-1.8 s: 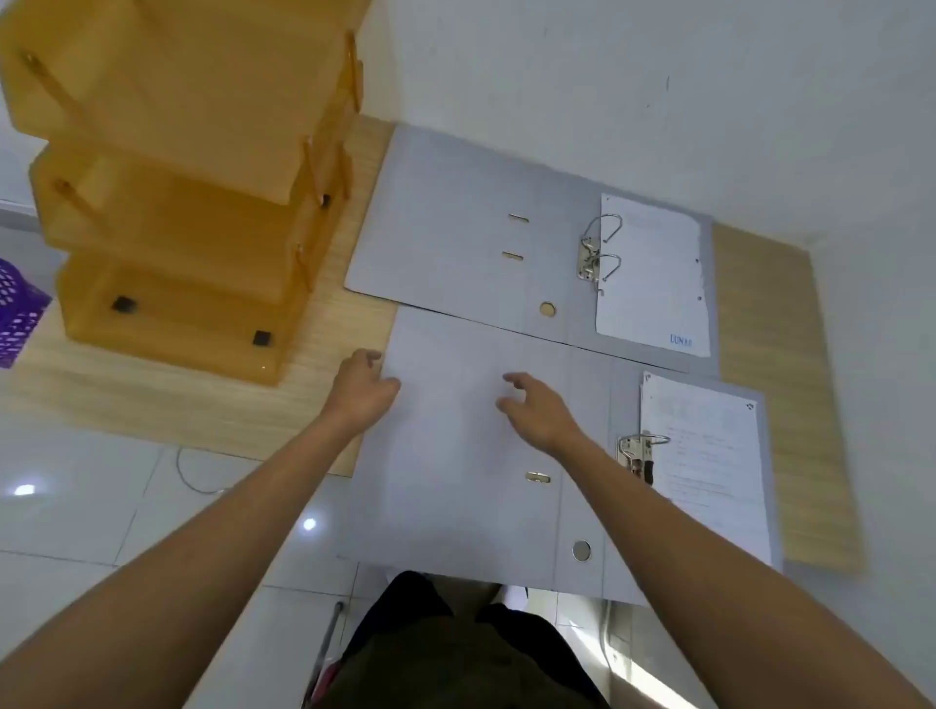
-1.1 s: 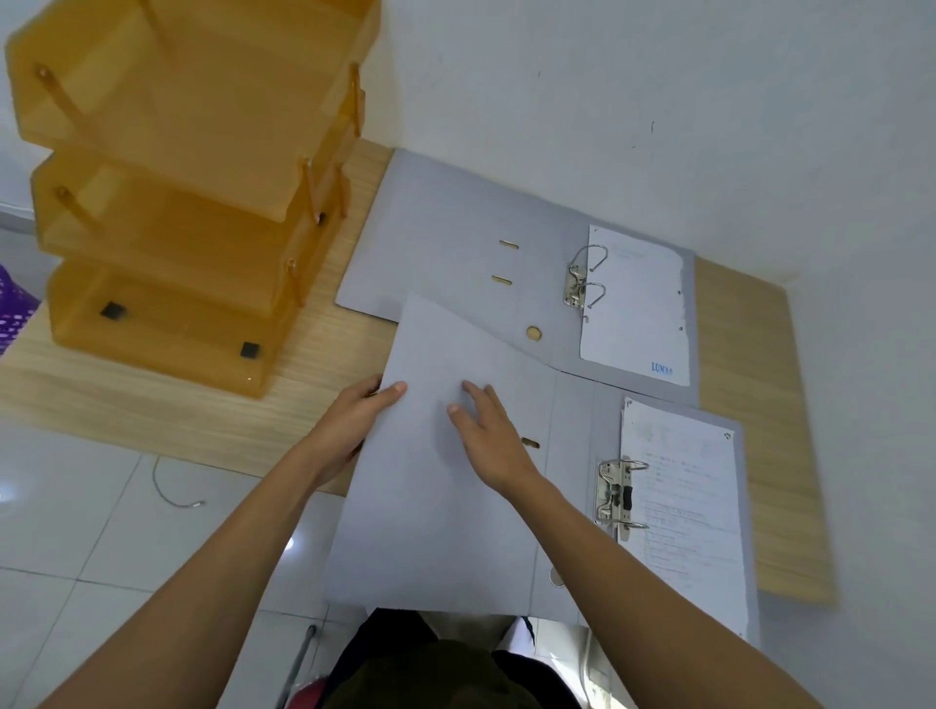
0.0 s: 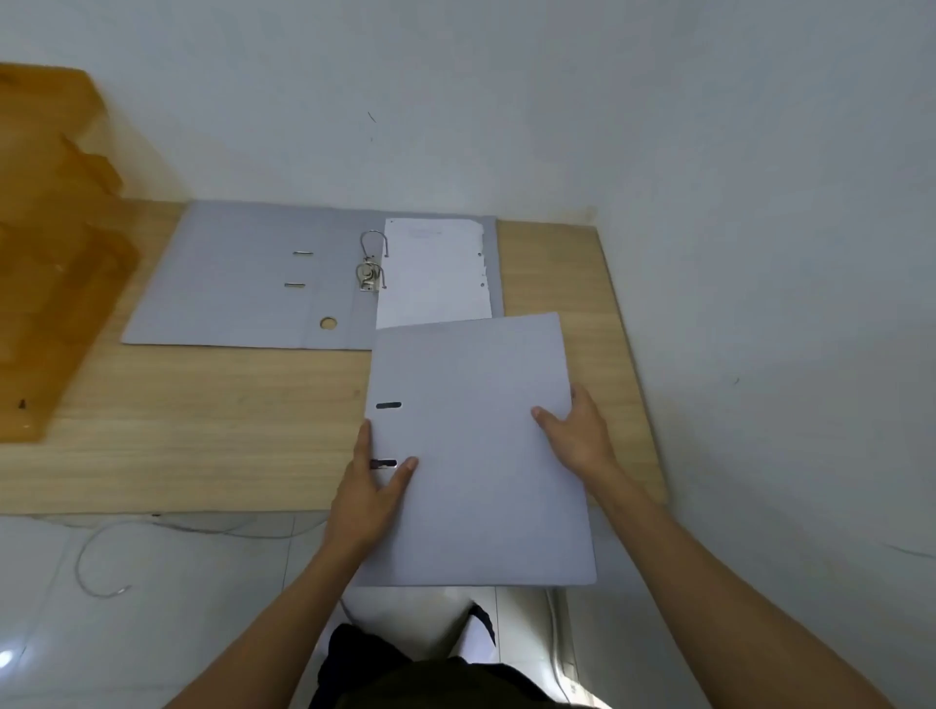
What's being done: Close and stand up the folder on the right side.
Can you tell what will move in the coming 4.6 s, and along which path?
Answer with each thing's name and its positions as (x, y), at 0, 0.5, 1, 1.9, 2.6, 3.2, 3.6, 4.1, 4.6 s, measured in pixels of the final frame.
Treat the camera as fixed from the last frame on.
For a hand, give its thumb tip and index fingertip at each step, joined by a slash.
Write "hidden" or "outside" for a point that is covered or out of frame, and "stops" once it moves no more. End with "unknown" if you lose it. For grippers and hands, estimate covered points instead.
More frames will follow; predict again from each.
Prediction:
gray lever arch binder: (475, 450) (476, 453) (476, 453) (492, 401) (583, 264) (636, 244) (650, 213) (661, 196) (663, 195)
left hand: (413, 457)/(366, 422) (438, 478)/(380, 440) (441, 479)/(385, 440) (486, 341)/(512, 360) (569, 330)/(554, 261) (614, 325)/(592, 250) (636, 286)/(612, 216) (648, 269)/(624, 195) (645, 274)/(620, 203)
right hand: (534, 410)/(554, 390) (483, 468)/(502, 422) (471, 460)/(502, 427) (493, 341)/(514, 329) (583, 297)/(620, 251) (645, 264)/(649, 251) (657, 266)/(644, 262) (661, 274)/(653, 269) (657, 279)/(652, 276)

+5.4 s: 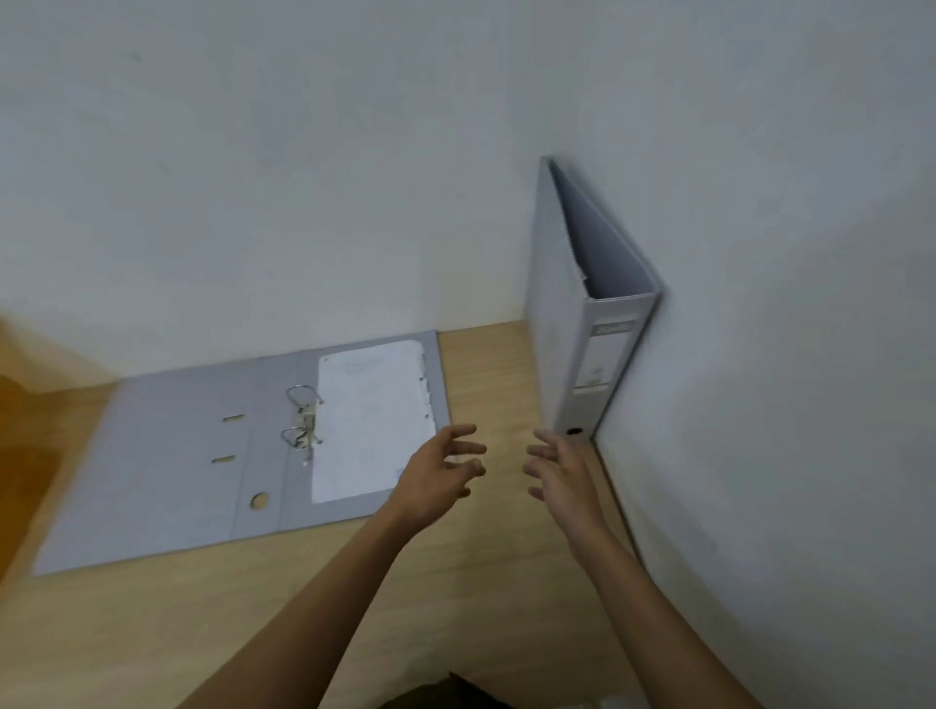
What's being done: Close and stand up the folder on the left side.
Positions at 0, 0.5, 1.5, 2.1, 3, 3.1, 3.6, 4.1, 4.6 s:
gray lever arch binder: (263, 446) (263, 446) (300, 443) (268, 453) (280, 477) (296, 480) (336, 493) (341, 493) (344, 503)
left hand: (482, 458)/(478, 426) (238, 550)/(252, 530) (84, 527)/(70, 522) (44, 498)/(57, 476) (171, 493)/(172, 481) (181, 511)/(173, 503) (221, 555)/(211, 541) (236, 561)/(223, 541) (203, 497)/(255, 498)
right hand: (530, 461)/(530, 430) (361, 518)/(351, 510) (208, 499)/(221, 479) (115, 491)/(167, 465) (184, 421)/(203, 374) (235, 429)/(251, 382) (322, 506)/(355, 454) (285, 533)/(330, 483) (251, 488)/(304, 462)

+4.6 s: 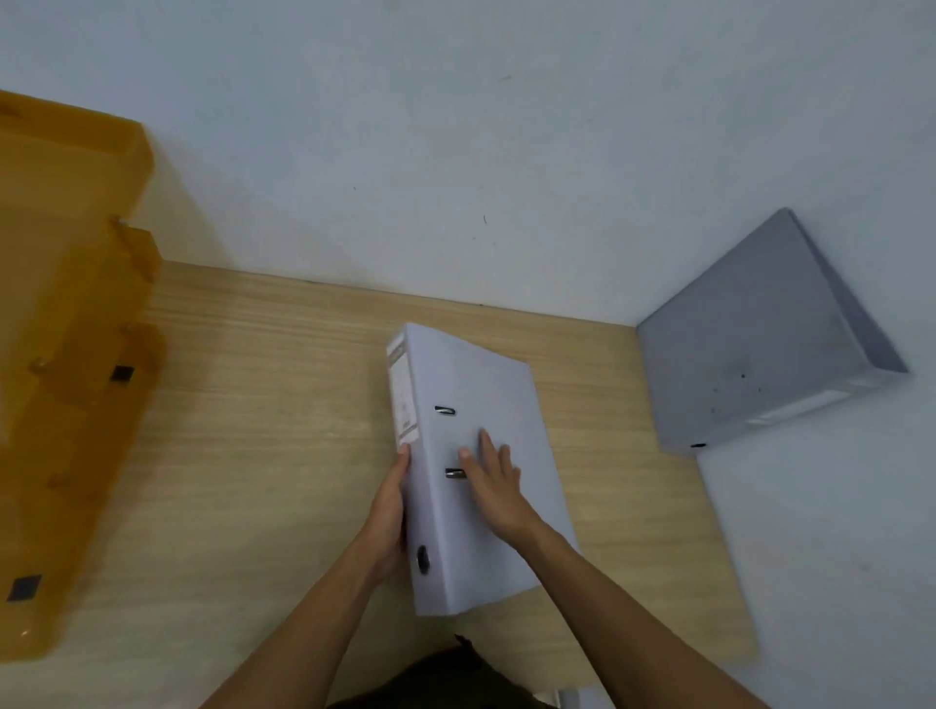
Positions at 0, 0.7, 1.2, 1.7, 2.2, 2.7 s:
gray lever arch binder: (475, 468) (483, 380) (641, 413) (747, 418) (771, 380) (756, 351)
left hand: (409, 447)/(451, 457) (518, 436)/(496, 383) (609, 504)/(594, 434) (717, 495)/(688, 413) (751, 457)/(720, 373) (730, 420)/(708, 349)
right hand: (462, 448)/(485, 428) (484, 390)/(506, 334) (632, 494)/(653, 439) (755, 489)/(761, 442) (774, 446)/(781, 418) (768, 411)/(760, 423)

